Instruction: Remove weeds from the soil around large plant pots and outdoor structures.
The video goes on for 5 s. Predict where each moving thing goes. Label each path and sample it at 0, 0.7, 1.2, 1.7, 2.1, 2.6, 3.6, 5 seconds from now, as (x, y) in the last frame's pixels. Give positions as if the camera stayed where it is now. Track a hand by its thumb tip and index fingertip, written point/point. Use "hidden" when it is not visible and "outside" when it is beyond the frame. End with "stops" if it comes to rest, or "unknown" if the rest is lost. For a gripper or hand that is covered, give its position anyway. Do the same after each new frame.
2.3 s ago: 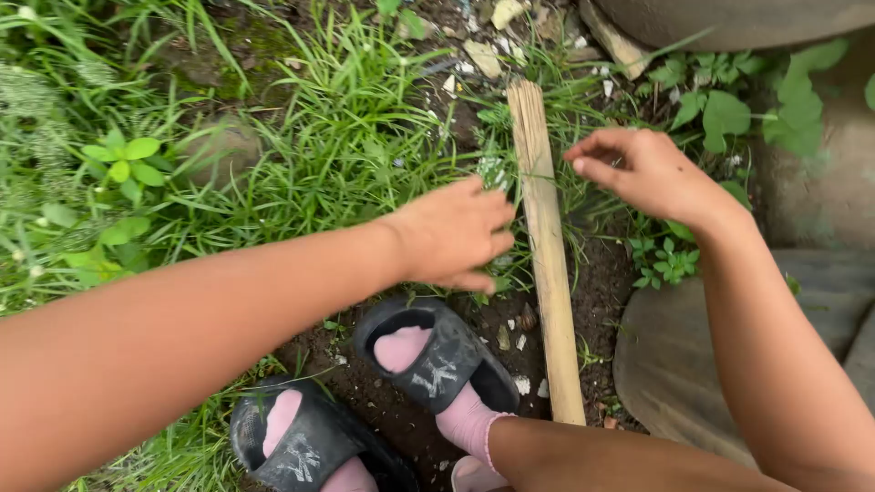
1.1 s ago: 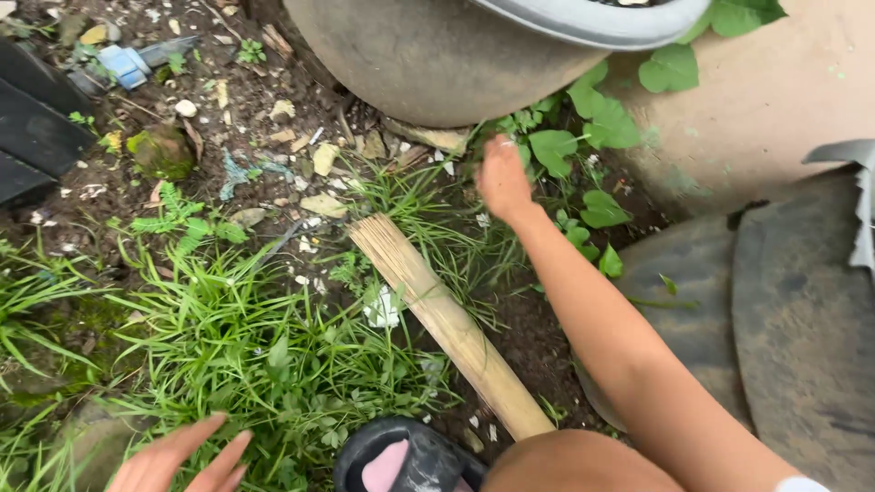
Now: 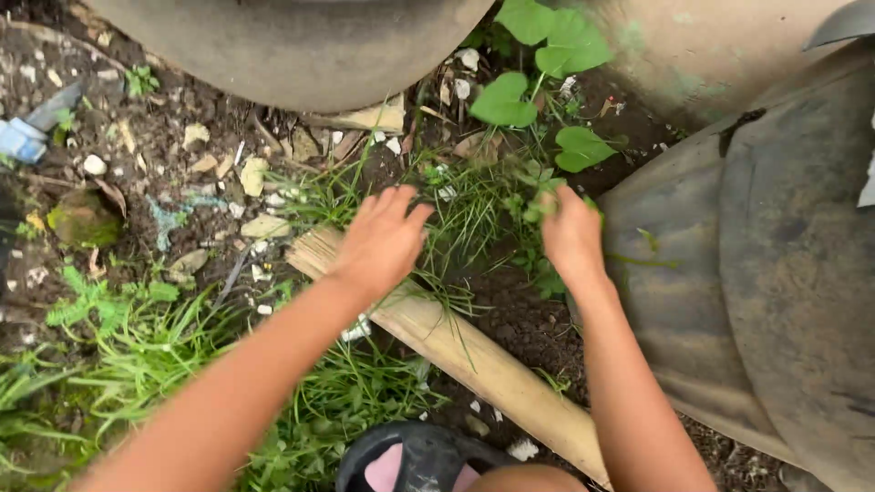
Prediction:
bunch of green weeds: (536, 195) (524, 215) (541, 209) (503, 211) (497, 175) (476, 163) (511, 161) (545, 186)
left hand: (420, 232)/(424, 208) (409, 229)/(395, 189) (406, 225)/(388, 185) (404, 231)/(385, 191) (403, 231)/(383, 192) (400, 228)/(383, 193) (400, 227)/(382, 191) (413, 224)/(388, 189)
right hand: (544, 198)/(549, 197) (485, 204)/(488, 199) (564, 219)/(548, 202) (445, 241)/(444, 214) (473, 193)/(467, 184) (433, 174)/(423, 155) (485, 173)/(485, 162) (524, 182)/(527, 172)

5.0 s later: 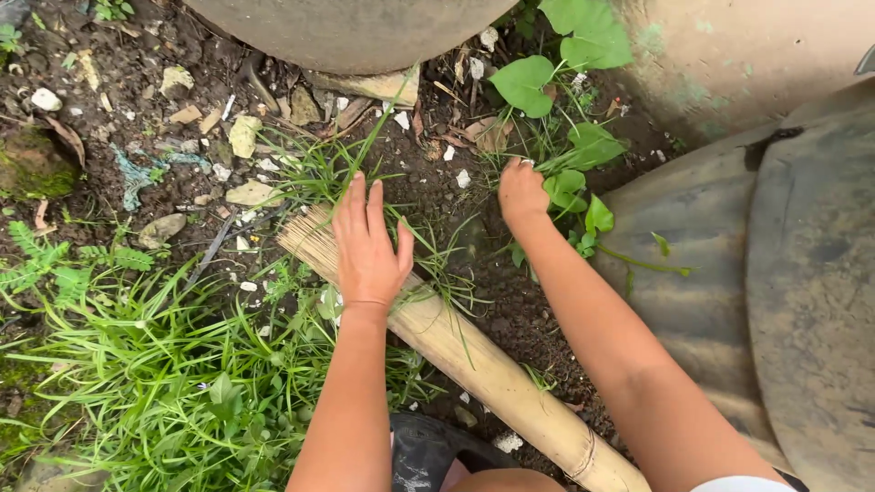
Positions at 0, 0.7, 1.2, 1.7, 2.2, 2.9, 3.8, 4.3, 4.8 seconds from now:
bunch of green weeds: (536, 178) (530, 169) (471, 167) (522, 157) (486, 117) (552, 104) (547, 89) (544, 81) (471, 132)
left hand: (400, 221)/(375, 183) (399, 217)/(372, 176) (404, 215)/(377, 175) (406, 215)/(380, 175) (406, 212)/(377, 173) (407, 208)/(378, 169) (417, 206)/(385, 165) (414, 212)/(384, 173) (421, 217)/(390, 177)
right hand: (515, 172)/(519, 162) (526, 155)/(525, 154) (485, 169)/(471, 151) (516, 132)/(515, 127) (498, 107)/(492, 80) (545, 90)/(562, 84) (509, 14)/outside (501, 45)/(502, 4) (499, 135)/(476, 104)

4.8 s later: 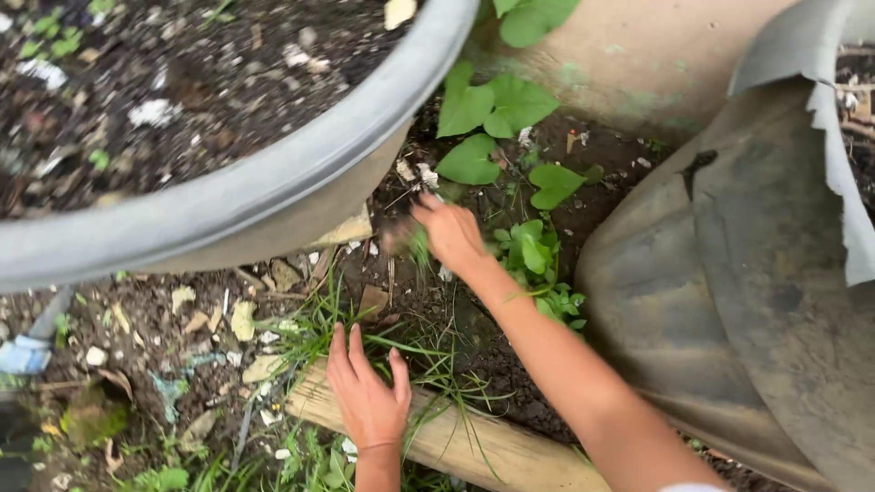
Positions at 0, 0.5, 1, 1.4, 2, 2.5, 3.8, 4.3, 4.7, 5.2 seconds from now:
bunch of green weeds: (424, 239) (421, 195) (482, 186) (461, 259) (502, 326) (511, 317) (457, 398) (556, 439) (498, 298) (487, 257)
left hand: (392, 350)/(352, 326) (389, 351)/(350, 330) (386, 352)/(349, 333) (389, 357)/(350, 335) (396, 388)/(370, 354) (391, 389)/(362, 355) (384, 403)/(358, 354) (381, 385)/(357, 352) stops
right hand: (450, 233)/(419, 214) (398, 168)/(391, 157) (501, 172)/(496, 145) (478, 244)/(470, 252) (522, 320)/(505, 280) (531, 300)/(530, 293) (472, 411)/(452, 386) (561, 431)/(538, 388) (499, 292)/(489, 275) (505, 242)/(498, 234)

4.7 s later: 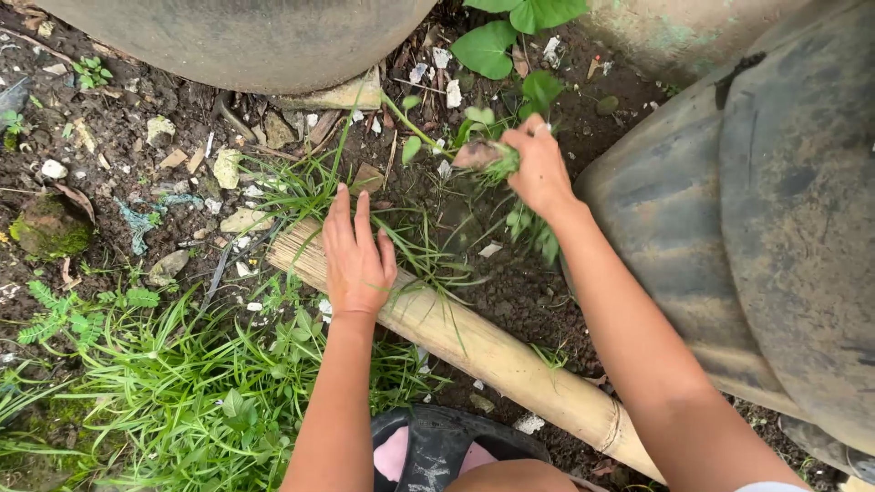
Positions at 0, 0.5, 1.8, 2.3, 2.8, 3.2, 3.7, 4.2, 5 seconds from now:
bunch of green weeds: (509, 178) (501, 149) (514, 121) (494, 202) (471, 155) (533, 154) (488, 166) (532, 301) (462, 187)
left hand: (381, 233)/(360, 192) (380, 229)/(358, 192) (388, 225)/(359, 186) (390, 226)/(360, 187) (388, 228)/(359, 190) (386, 229)/(356, 190) (385, 227)/(355, 188) (382, 228)/(352, 188) (475, 292)/(470, 282)
right hand: (511, 173)/(504, 152) (523, 134)/(517, 126) (545, 98)/(543, 88) (528, 181)/(505, 147) (483, 152)/(468, 122) (545, 131)/(546, 126) (508, 145)/(496, 123) (563, 297)/(542, 278) (462, 174)/(440, 168)

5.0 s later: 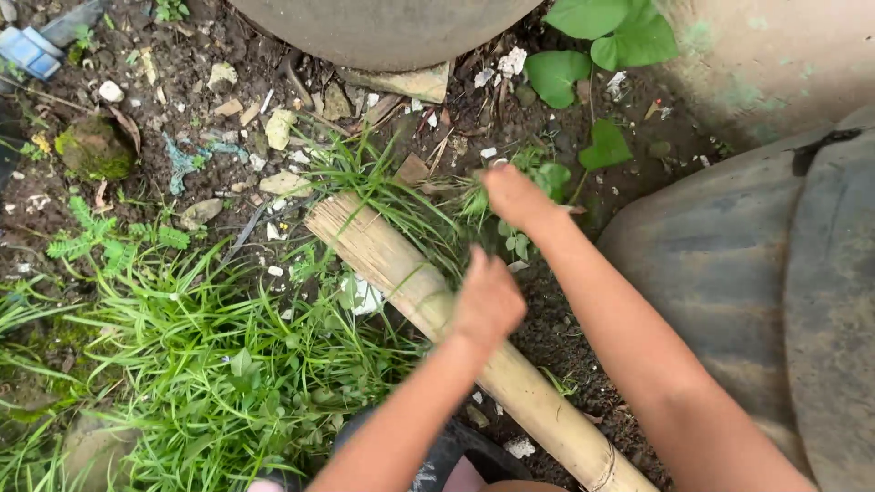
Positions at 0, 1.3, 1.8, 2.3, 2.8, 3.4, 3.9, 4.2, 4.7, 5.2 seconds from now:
bunch of green weeds: (499, 202) (607, 190) (549, 188) (469, 249) (503, 292) (502, 288) (487, 287) (576, 182) (501, 235) (381, 171)
bamboo pole: (472, 342) (472, 342) (472, 342) (472, 342) (472, 342) (461, 337) (431, 356) (417, 359) (420, 365) (387, 357)
left hand: (495, 307)/(490, 295) (560, 370)/(561, 335) (522, 299)/(531, 271) (412, 256)/(418, 222) (449, 328)/(447, 292) (415, 257)/(399, 242) (392, 283)/(379, 260) (377, 287)/(364, 239) (362, 266)/(333, 223) (331, 257)/(232, 192)
right hand: (503, 191)/(482, 179) (636, 149)/(635, 133) (571, 164)/(570, 144) (459, 230)/(478, 218) (435, 255)/(476, 282) (460, 274)/(478, 265) (452, 265)/(465, 273) (550, 144)/(559, 166) (504, 262)/(495, 231) (351, 205)/(340, 202)

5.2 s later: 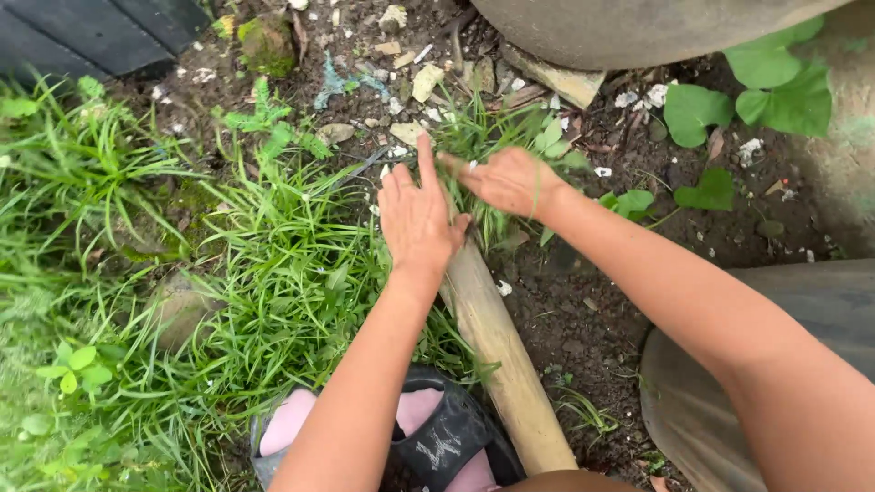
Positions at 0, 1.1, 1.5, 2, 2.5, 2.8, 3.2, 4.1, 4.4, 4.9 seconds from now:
bunch of green weeds: (526, 164) (601, 215) (519, 217) (528, 216) (586, 248) (535, 260) (535, 247) (531, 177) (538, 151) (541, 216)
bamboo pole: (489, 335) (493, 336) (484, 334) (483, 324) (479, 331) (487, 340) (483, 343) (495, 324) (496, 317) (497, 327)
left hand: (462, 224)/(416, 133) (455, 223)/(406, 132) (450, 236)/(401, 130) (455, 235)/(401, 129) (446, 237)/(394, 137) (452, 235)/(402, 140) (457, 236)/(406, 143) (461, 219)/(425, 139) (480, 191)/(435, 152) (466, 190)/(435, 164)
right hand: (487, 185)/(474, 179) (615, 226)/(613, 199) (490, 234)/(465, 225) (509, 220)/(493, 205) (592, 231)/(578, 243) (508, 269)/(487, 259) (506, 248)/(498, 236) (521, 167)/(505, 153) (548, 132)/(536, 116) (541, 202)/(518, 185)

